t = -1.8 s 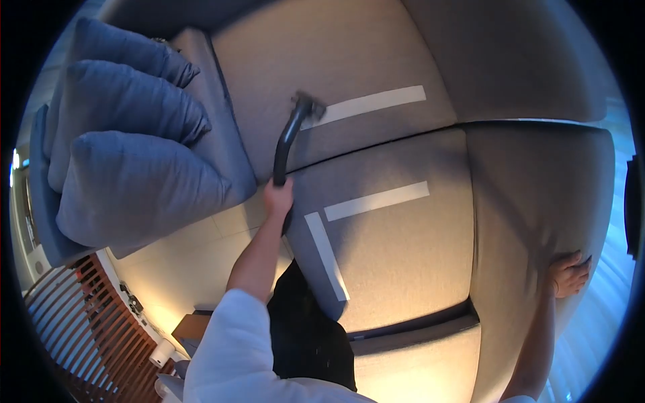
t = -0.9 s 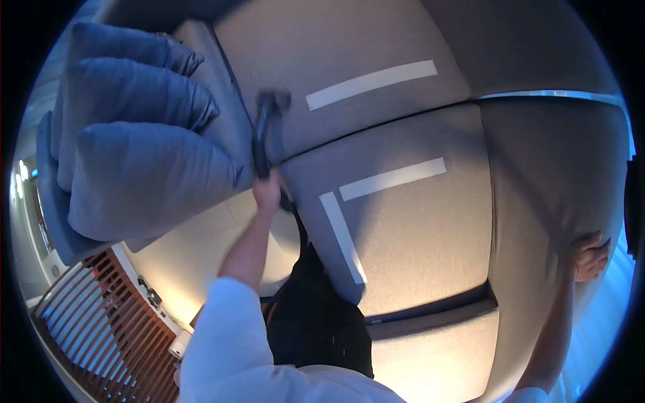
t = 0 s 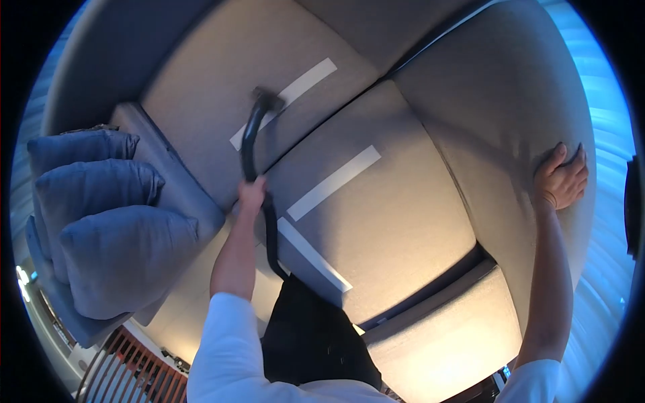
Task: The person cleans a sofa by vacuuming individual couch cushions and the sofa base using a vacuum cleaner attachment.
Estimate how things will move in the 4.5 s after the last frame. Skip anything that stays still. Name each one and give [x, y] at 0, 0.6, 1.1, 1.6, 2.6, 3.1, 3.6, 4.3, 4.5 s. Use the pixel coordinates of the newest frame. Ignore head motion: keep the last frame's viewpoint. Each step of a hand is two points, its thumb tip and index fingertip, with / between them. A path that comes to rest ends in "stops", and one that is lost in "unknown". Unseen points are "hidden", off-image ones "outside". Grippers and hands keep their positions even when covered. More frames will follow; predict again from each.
black vacuum wand with brush nozzle: [251, 131] [240, 169] [295, 68] outside [211, 7] [221, 12] [243, 6] outside [224, 10]
left hand: [263, 177]/[263, 184] [237, 211]/[236, 215] [289, 98]/[284, 100] [228, 9]/[223, 19] [217, 29]/[216, 38] [227, 36]/[227, 47] [245, 24]/[243, 35] [230, 7]/[226, 16] [226, 31]/[223, 42]

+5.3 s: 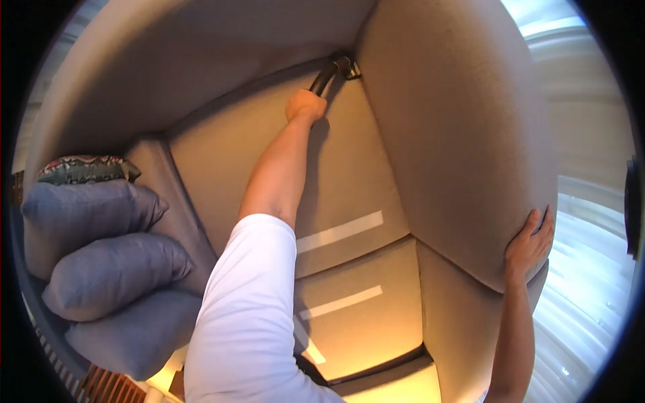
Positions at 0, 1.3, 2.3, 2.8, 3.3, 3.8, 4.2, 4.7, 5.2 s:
black vacuum wand with brush nozzle: [326, 75] [188, 164] [256, 135] [248, 248] [201, 184] [187, 183] [212, 245] [232, 251] [353, 242]
left hand: [319, 106]/[308, 108] [204, 189]/[210, 195] [270, 165]/[264, 175] [262, 290]/[260, 290] [218, 216]/[217, 226] [204, 209]/[201, 218] [230, 281]/[233, 288] [245, 289]/[245, 293] [340, 274]/[332, 262]

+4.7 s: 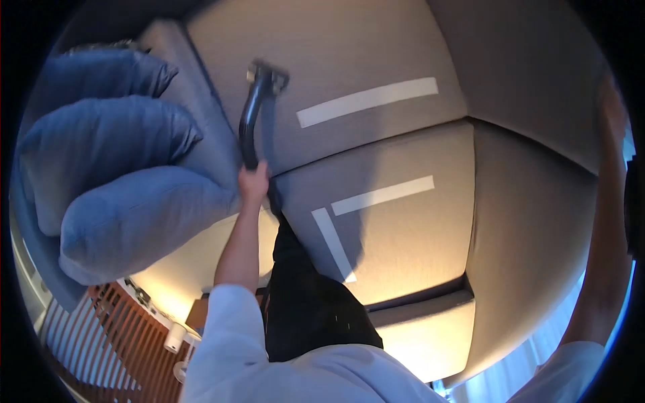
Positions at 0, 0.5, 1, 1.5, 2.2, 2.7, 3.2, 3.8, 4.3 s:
black vacuum wand with brush nozzle: [251, 112] [406, 100] [272, 186] [352, 84] [382, 141] [354, 117] [361, 109] [271, 191] [229, 52]
left hand: [263, 161]/[263, 169] [390, 138]/[380, 128] [259, 235]/[257, 225] [339, 129]/[331, 124] [358, 183]/[353, 174] [336, 160]/[324, 150] [349, 152]/[342, 145] [272, 238]/[268, 234] [246, 87]/[245, 102]

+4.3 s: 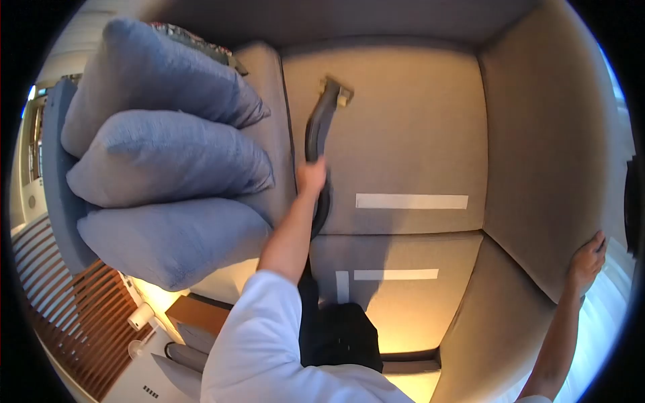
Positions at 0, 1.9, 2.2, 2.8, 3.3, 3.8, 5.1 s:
black vacuum wand with brush nozzle: [319, 118] [135, 332] [114, 311] [110, 291] [109, 278] [96, 270] [95, 290]
large grey sofa seat cushion: [58, 181] [58, 181] [58, 181] [79, 205] [80, 196] [58, 227] [68, 236]
left hand: [326, 161]/[318, 169] [150, 348]/[148, 346] [130, 329]/[133, 329] [119, 312]/[121, 313] [116, 294]/[119, 296] [103, 284]/[105, 286] [104, 298]/[105, 298]
right hand: [602, 232]/[607, 236] [259, 320]/[266, 310] [118, 307]/[120, 297] [42, 218]/[40, 206] [41, 202]/[42, 194] [40, 244]/[38, 239] [47, 266]/[39, 248]

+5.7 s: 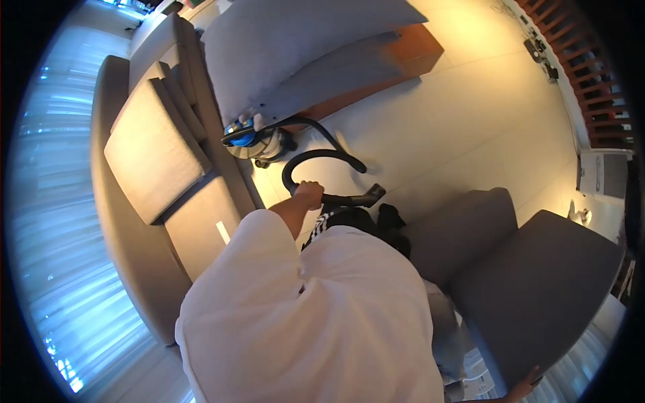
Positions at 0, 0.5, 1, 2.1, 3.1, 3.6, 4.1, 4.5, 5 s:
black vacuum wand with brush nozzle: [349, 200] [267, 204] [168, 175] [240, 146] [309, 142] [424, 175] [548, 297] [544, 349] [533, 348]
large grey sofa seat cushion: [532, 297] [520, 287] [524, 282] [518, 280] [527, 293] [543, 288] [546, 300] [552, 302] [556, 302]
blue and silver vacuum canister: [254, 139] [254, 139] [254, 139] [261, 144] [301, 146] [309, 195] hidden hidden hidden
left hand: [317, 201]/[317, 195] [246, 182]/[252, 173] [185, 145]/[200, 140] [238, 133]/[244, 135] [287, 150]/[297, 147] [426, 256]/[423, 240] [517, 299]/[519, 282] [531, 329]/[544, 318] [525, 314]/[533, 307]
right hand: [537, 366]/[540, 371] [541, 356]/[544, 363] [544, 356]/[548, 360] [542, 361]/[548, 367] [535, 370]/[539, 372] [536, 365]/[541, 375] [545, 376]/[552, 372] [550, 383]/[546, 373] [549, 381]/[546, 376]

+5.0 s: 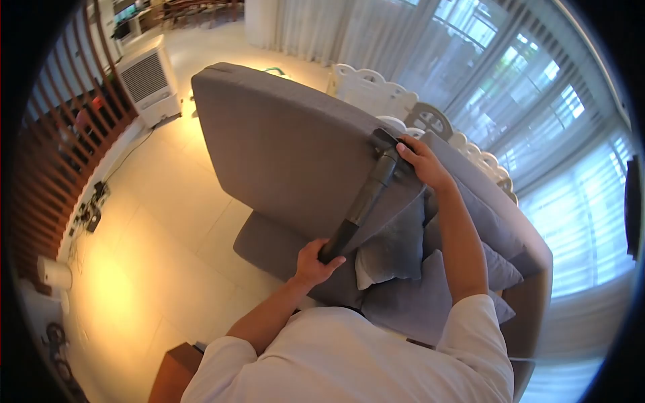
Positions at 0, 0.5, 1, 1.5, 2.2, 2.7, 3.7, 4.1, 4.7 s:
black vacuum wand with brush nozzle: [368, 196] [363, 191] [364, 189] [363, 183] [393, 189] [337, 264] [235, 200] [220, 169] [215, 102]
large grey sofa seat cushion: [297, 151] [316, 154] [342, 155] [350, 155] [335, 159] [336, 180] [311, 148] [279, 134] [260, 131]
left hand: [345, 259]/[330, 243] [337, 252]/[323, 236] [349, 247]/[336, 237] [354, 240]/[341, 237] [370, 232]/[362, 227] [318, 293]/[312, 285] [245, 245]/[239, 253] [223, 203]/[218, 213] [218, 135]/[218, 139]
right hand: [398, 144]/[390, 145] [395, 138]/[390, 150] [398, 136]/[393, 150] [402, 131]/[395, 136] [416, 122]/[408, 118] [417, 115]/[413, 120] [355, 92]/[368, 91] [286, 73]/[304, 68] [274, 77]/[282, 65]

